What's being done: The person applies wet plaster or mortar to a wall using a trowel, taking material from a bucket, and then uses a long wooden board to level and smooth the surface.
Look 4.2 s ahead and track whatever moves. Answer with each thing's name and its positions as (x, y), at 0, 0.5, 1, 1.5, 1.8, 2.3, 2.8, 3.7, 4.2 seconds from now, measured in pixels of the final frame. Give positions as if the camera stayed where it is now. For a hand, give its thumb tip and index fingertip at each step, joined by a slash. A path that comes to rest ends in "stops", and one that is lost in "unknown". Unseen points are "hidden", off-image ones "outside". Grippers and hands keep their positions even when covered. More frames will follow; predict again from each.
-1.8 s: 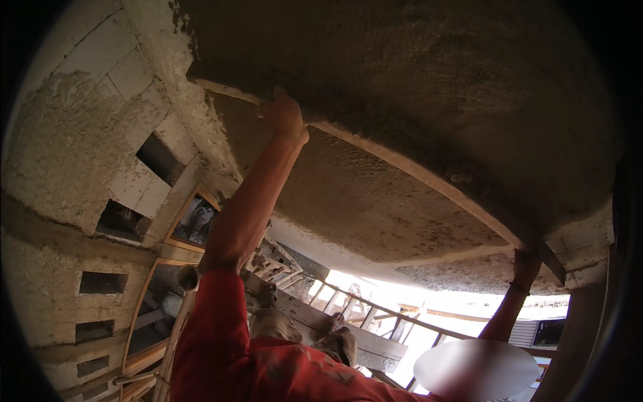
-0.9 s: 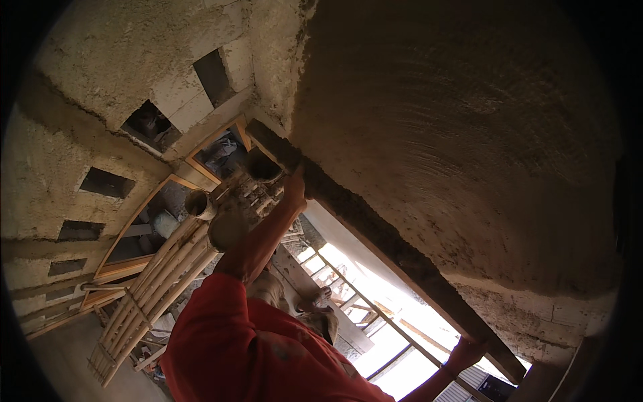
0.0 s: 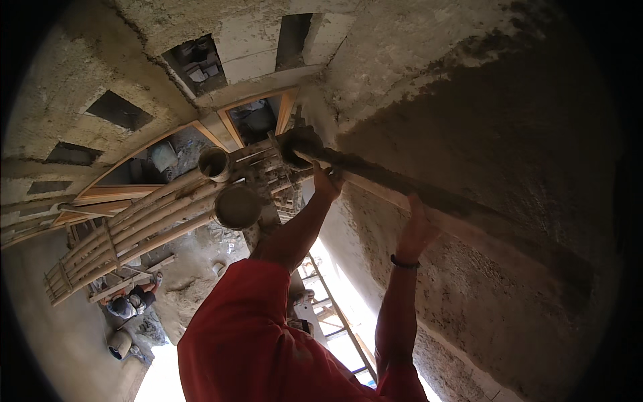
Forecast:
long wooden screed board: (422, 204) (399, 173) (412, 201) (418, 269) (394, 274) (405, 248) (471, 222) (502, 227) (514, 241)
left hand: (314, 159)/(335, 160) (347, 160)/(349, 147) (327, 153)/(321, 146) (335, 180)/(343, 182) (355, 201)/(359, 203) (387, 187)/(383, 185) (471, 123)/(459, 114) (525, 137)/(510, 128) (536, 139)/(514, 121)
right hand: (413, 195)/(428, 194) (374, 161)/(383, 159) (375, 178)/(381, 177) (469, 327)/(492, 317) (427, 346)/(432, 348) (412, 315)/(419, 319) (451, 320)/(455, 316) (468, 339)/(472, 336) (469, 341)/(477, 346)

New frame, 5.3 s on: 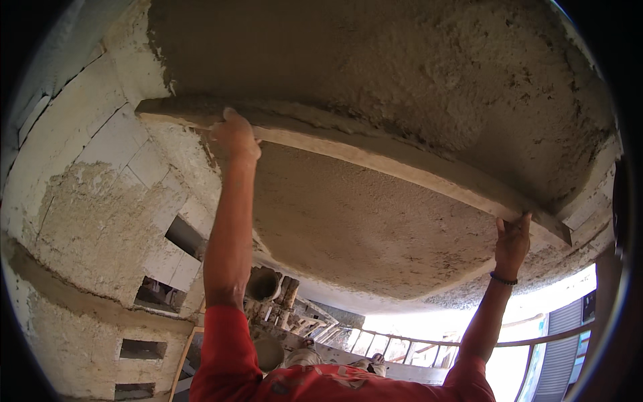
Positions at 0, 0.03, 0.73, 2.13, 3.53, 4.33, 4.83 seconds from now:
long wooden screed board: (372, 151) (375, 153) (400, 185) (410, 156) (378, 119) (458, 49) (427, 169)
left hand: (231, 111)/(225, 123) (241, 114)/(234, 126) (307, 148)/(300, 156) (245, 100)/(242, 109) (291, 76)/(275, 90) (210, 13)/(211, 28) (270, 111)/(260, 123)
right hand: (507, 218)/(520, 210) (509, 224)/(525, 215) (526, 249)/(544, 243) (532, 223)/(540, 208) (536, 234)/(549, 220) (580, 160)/(589, 135) (538, 229)/(546, 213)

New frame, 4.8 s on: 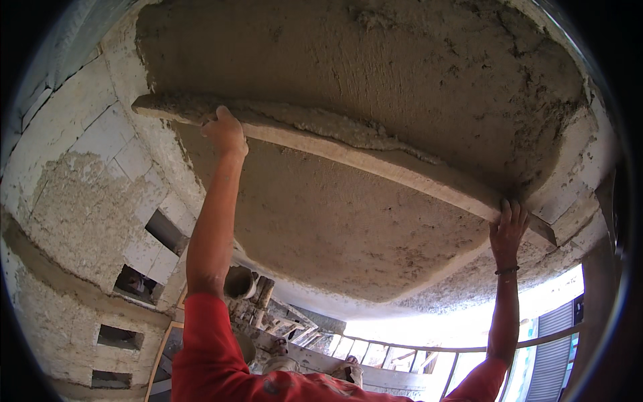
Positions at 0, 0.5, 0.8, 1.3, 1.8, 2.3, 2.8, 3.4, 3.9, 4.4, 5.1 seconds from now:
long wooden screed board: (357, 153) (339, 229) (331, 264) (280, 262) (219, 246) (224, 243) (255, 243) (298, 261) (338, 222) (378, 175) outside
left hand: (221, 109)/(216, 120) (254, 198)/(256, 199) (262, 245)/(260, 245) (240, 270)/(244, 269) (230, 278)/(238, 280) (217, 253)/(219, 245) (233, 265)/(233, 265) (248, 277)/(254, 278) (265, 208)/(263, 204) (283, 147)/(277, 148) (169, 2)/(177, 7)
right hand: (498, 216)/(505, 198) (481, 270)/(487, 249) (491, 291)/(491, 270) (319, 246)/(293, 232) (222, 245)/(222, 244) (220, 249)/(221, 247) (219, 256)/(217, 250) (302, 253)/(287, 240) (491, 259)/(491, 240) (515, 228)/(522, 213) (534, 63)/(538, 32)

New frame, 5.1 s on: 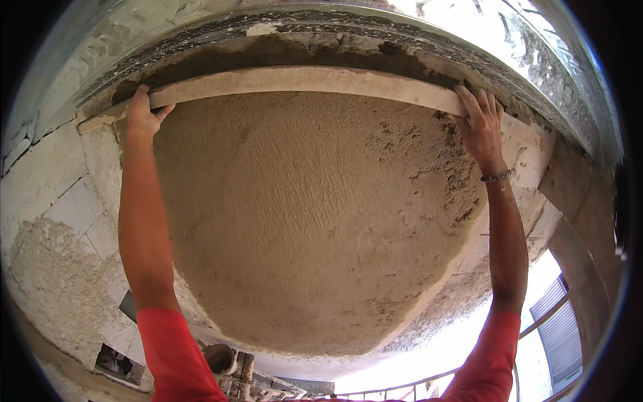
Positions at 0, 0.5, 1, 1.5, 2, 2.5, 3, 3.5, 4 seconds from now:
long wooden screed board: (306, 79) (318, 150) (302, 195) (281, 110) (288, 173) (282, 96) (286, 191) (317, 289) (318, 252)
left hand: (148, 85)/(153, 90) (182, 126)/(188, 129) (242, 177)/(229, 180) (181, 88)/(165, 112) (221, 152)/(209, 164) (181, 73)/(169, 95) (209, 172)/(199, 186) (271, 283)/(268, 281) (230, 236)/(226, 235)
right hand: (457, 116)/(459, 88) (471, 186)/(470, 166) (467, 245)/(469, 232) (466, 186)/(468, 161) (469, 230)/(473, 211) (475, 173)/(479, 149) (465, 225)/(464, 206) (444, 296)/(443, 285) (441, 273)/(443, 262)

